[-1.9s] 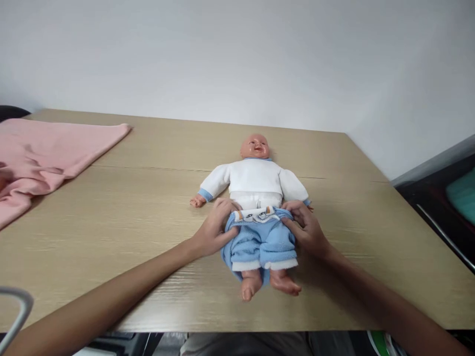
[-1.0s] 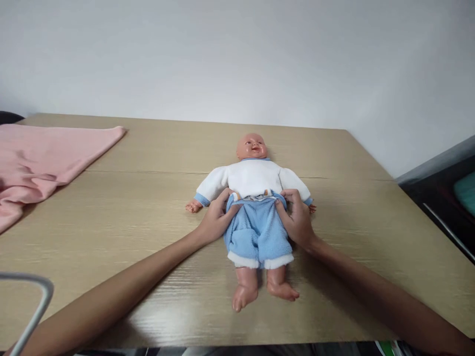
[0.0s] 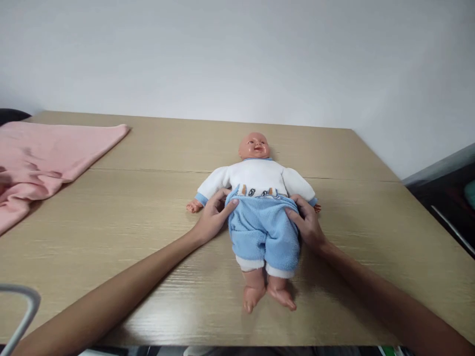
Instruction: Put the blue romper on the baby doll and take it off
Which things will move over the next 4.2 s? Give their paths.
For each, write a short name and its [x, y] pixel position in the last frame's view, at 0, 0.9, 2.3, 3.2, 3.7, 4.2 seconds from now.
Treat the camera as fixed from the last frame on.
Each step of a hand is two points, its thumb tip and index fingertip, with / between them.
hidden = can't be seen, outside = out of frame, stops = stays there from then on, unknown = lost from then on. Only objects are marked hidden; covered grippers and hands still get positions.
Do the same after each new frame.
left hand: [239, 199]/[235, 202] [233, 194]/[227, 196] [233, 204]/[234, 202] [232, 192]/[230, 194] [229, 189]/[228, 194] [227, 184]/[224, 189]
right hand: [284, 208]/[288, 213] [290, 199]/[286, 200] [287, 204]/[288, 207] [294, 195]/[289, 195] [298, 194]/[298, 198] [296, 194]/[296, 196]

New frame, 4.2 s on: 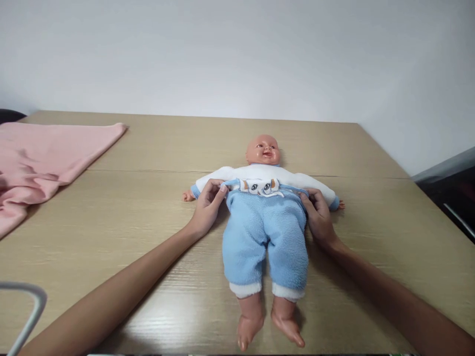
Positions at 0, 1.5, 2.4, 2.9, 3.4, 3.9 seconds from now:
blue romper: [265, 232] [261, 226] [254, 234] [258, 237] [259, 234] [260, 232]
left hand: [228, 186]/[226, 190] [225, 195]/[226, 196] [210, 197]/[218, 196] [211, 194]/[221, 197] [214, 176]/[218, 188] [221, 166]/[223, 176]
right hand: [301, 194]/[301, 196] [226, 171]/[214, 163] [237, 188]/[236, 179] [246, 182]/[247, 182] [242, 179]/[244, 181] [244, 174]/[245, 176]

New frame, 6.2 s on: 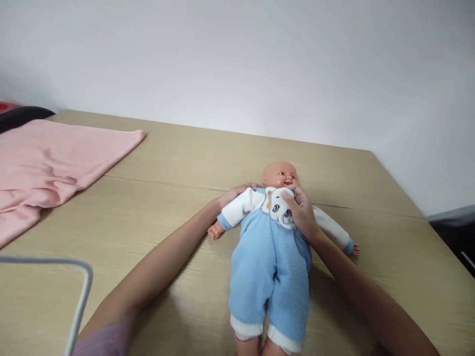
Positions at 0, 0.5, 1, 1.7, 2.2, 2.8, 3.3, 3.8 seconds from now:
right hand: [281, 191]/[284, 195] [280, 194]/[285, 201] [279, 197]/[285, 204] [278, 200]/[291, 209] [290, 213]/[298, 210] [333, 245]/[334, 226] [341, 227]/[351, 217] [307, 229]/[308, 221]

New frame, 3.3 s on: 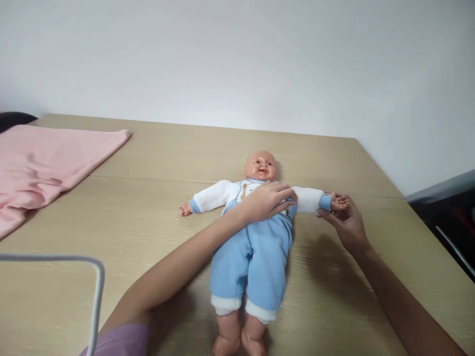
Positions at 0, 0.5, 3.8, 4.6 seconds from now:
left hand: [296, 204]/[294, 202] [291, 214]/[296, 213] [270, 187]/[270, 188] [274, 185]/[274, 181]
right hand: [318, 209]/[329, 200] [288, 215]/[287, 206] [284, 189]/[279, 195] [314, 200]/[308, 197]

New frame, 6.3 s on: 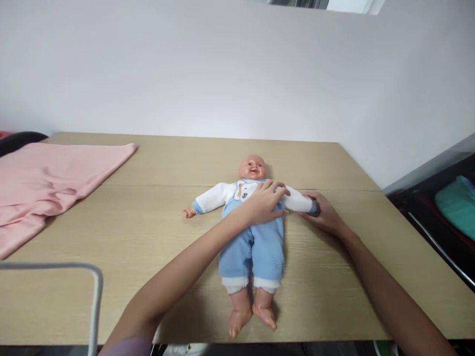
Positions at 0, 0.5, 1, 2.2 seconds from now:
baby doll in white top: [252, 221] [251, 221] [251, 222] [240, 215]
blue romper: [252, 236] [251, 238] [250, 239] [240, 234]
left hand: [286, 210]/[289, 196] [284, 205]/[289, 192] [281, 199]/[283, 186] [236, 168]/[238, 164]
right hand: [300, 214]/[304, 197] [297, 211]/[304, 196] [281, 219]/[284, 206] [258, 208]/[256, 199]

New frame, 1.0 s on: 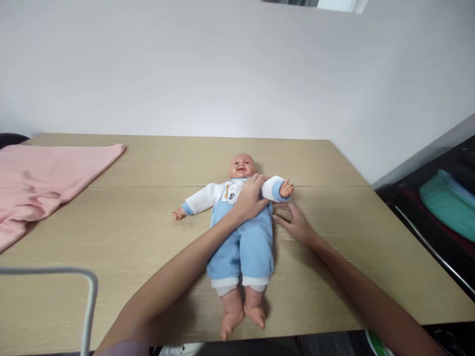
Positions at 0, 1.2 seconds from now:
baby doll in white top: [242, 221] [231, 214]
blue romper: [241, 237] [231, 233]
left hand: [271, 197]/[273, 184] [225, 167]/[228, 163]
right hand: [273, 216]/[276, 204] [249, 206]/[248, 197]

